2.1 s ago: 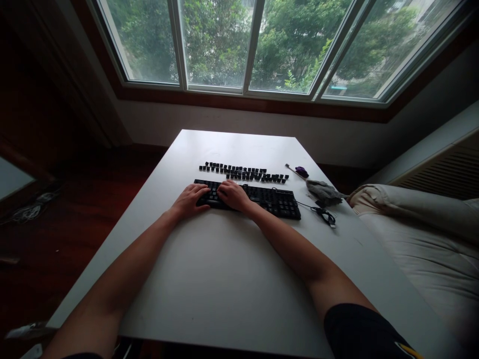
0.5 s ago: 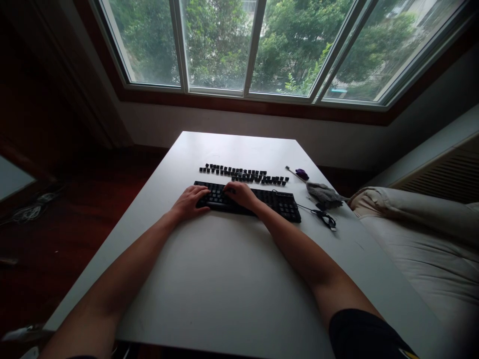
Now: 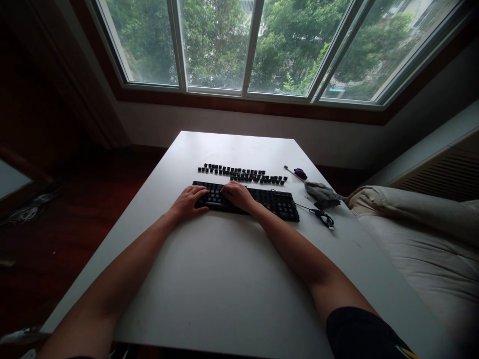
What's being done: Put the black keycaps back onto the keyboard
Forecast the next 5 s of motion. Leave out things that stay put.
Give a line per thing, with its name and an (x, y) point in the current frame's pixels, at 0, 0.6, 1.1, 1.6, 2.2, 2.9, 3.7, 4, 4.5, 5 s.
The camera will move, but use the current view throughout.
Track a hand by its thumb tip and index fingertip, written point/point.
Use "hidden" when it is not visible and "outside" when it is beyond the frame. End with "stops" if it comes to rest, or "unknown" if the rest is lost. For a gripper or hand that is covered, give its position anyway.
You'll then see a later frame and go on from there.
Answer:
black keycap: (231, 178) (231, 178) (232, 178) (232, 178) (226, 188) (227, 192) hidden hidden hidden hidden
black keycap: hidden hidden hidden hidden hidden (236, 179) (236, 179) (236, 178) (234, 177) (234, 189)
right hand: (224, 193)/(221, 194) (226, 196)/(221, 196) (235, 184)/(231, 183) (233, 179)/(230, 179) (228, 190)/(226, 188) (229, 194)/(226, 195) (242, 182)/(239, 180) (239, 179)/(236, 179) (235, 179)/(232, 178) (235, 191)/(232, 190)

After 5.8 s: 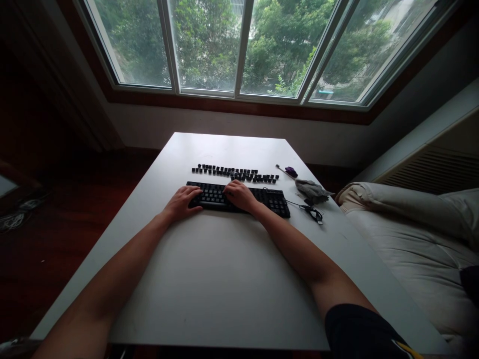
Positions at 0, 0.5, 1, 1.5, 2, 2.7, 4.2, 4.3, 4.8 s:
black keycap: (232, 177) (233, 178) (233, 178) (228, 182) (230, 192) (230, 192) hidden hidden hidden
black keycap: hidden hidden hidden hidden (237, 177) (237, 177) (236, 177) (237, 176) (231, 189)
right hand: (228, 194)/(224, 195) (229, 189)/(227, 190) (235, 180)/(231, 177) (230, 182)/(228, 182) (231, 193)/(229, 193) (230, 194)/(230, 197) (238, 179)/(235, 178) (238, 178)/(235, 178) (235, 192)/(231, 191)

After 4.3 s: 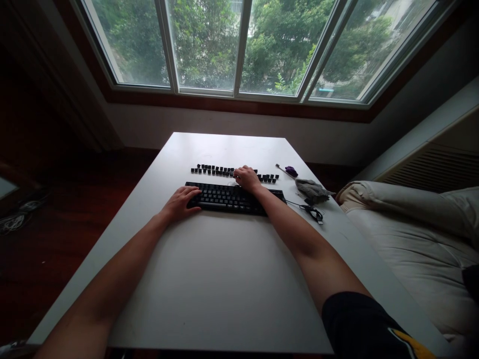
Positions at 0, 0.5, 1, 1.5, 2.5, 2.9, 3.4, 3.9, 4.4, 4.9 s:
black keyboard: (235, 199) (235, 199) (235, 199) (235, 199) (235, 199) (230, 197) (227, 197) (222, 196) stops
black keycap: (236, 177) (230, 189) (226, 191) (226, 191) (225, 192) hidden hidden hidden hidden hidden
black keycap: hidden hidden hidden hidden (240, 179) (240, 179) (240, 178) (239, 178) (237, 178) (226, 190)
left hand: (200, 208)/(202, 192) (191, 205)/(195, 185) (196, 204)/(202, 190) (196, 204)/(203, 191) (198, 205)/(205, 192) (210, 209)/(219, 198) (224, 207)/(231, 196) (223, 207)/(229, 197) stops
right hand: (237, 179)/(234, 178) (234, 193)/(230, 192) (229, 193)/(225, 193) (229, 192)/(226, 192) (227, 193)/(224, 194) (229, 198)/(222, 196) (244, 183)/(239, 183) (240, 180)/(238, 178) (237, 178)/(236, 177) (226, 192)/(226, 191)

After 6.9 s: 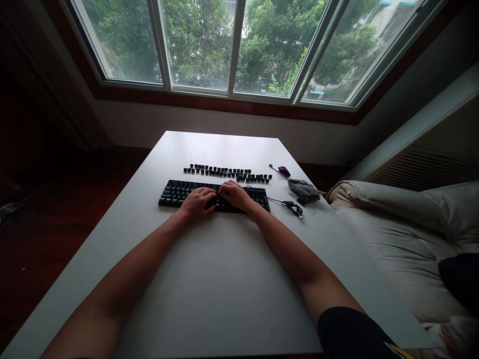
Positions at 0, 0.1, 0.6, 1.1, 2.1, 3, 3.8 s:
black keycap: (238, 178) (238, 178) (238, 178) (239, 179) (225, 191) (225, 190) hidden
right hand: (222, 194)/(220, 195) (222, 195)/(219, 197) (229, 189)/(224, 189) (239, 180)/(239, 178) (226, 194)/(225, 193) (228, 190)/(226, 191) (244, 179)/(243, 178)

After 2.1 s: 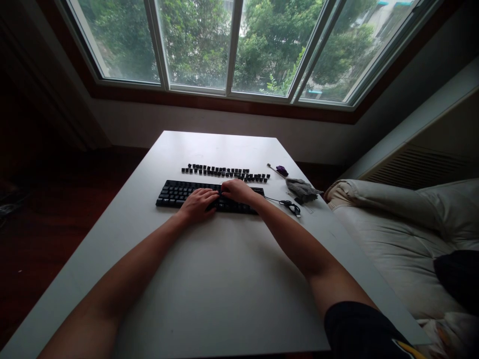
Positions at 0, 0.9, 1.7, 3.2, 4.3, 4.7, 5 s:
black keycap: hidden (243, 178) (241, 178) (225, 191) stops
right hand: (224, 194)/(223, 192) (226, 190)/(224, 191) (242, 179)/(241, 177) (228, 195)/(225, 193) stops

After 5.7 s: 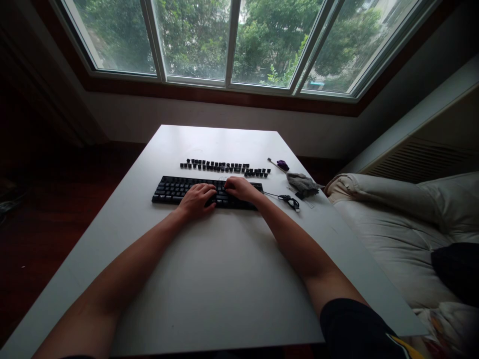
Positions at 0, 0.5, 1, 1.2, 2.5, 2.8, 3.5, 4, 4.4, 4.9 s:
black keycap: (245, 174) (245, 174) (245, 174) (245, 174) (245, 174) (232, 181) (230, 185) stops
right hand: (227, 191)/(226, 189) (226, 190)/(225, 190) (244, 175)/(240, 175) (252, 176)/(249, 172) (245, 176)/(243, 174) (235, 184)/(231, 182) (231, 188)/(229, 185) (229, 191)/(228, 190) stops

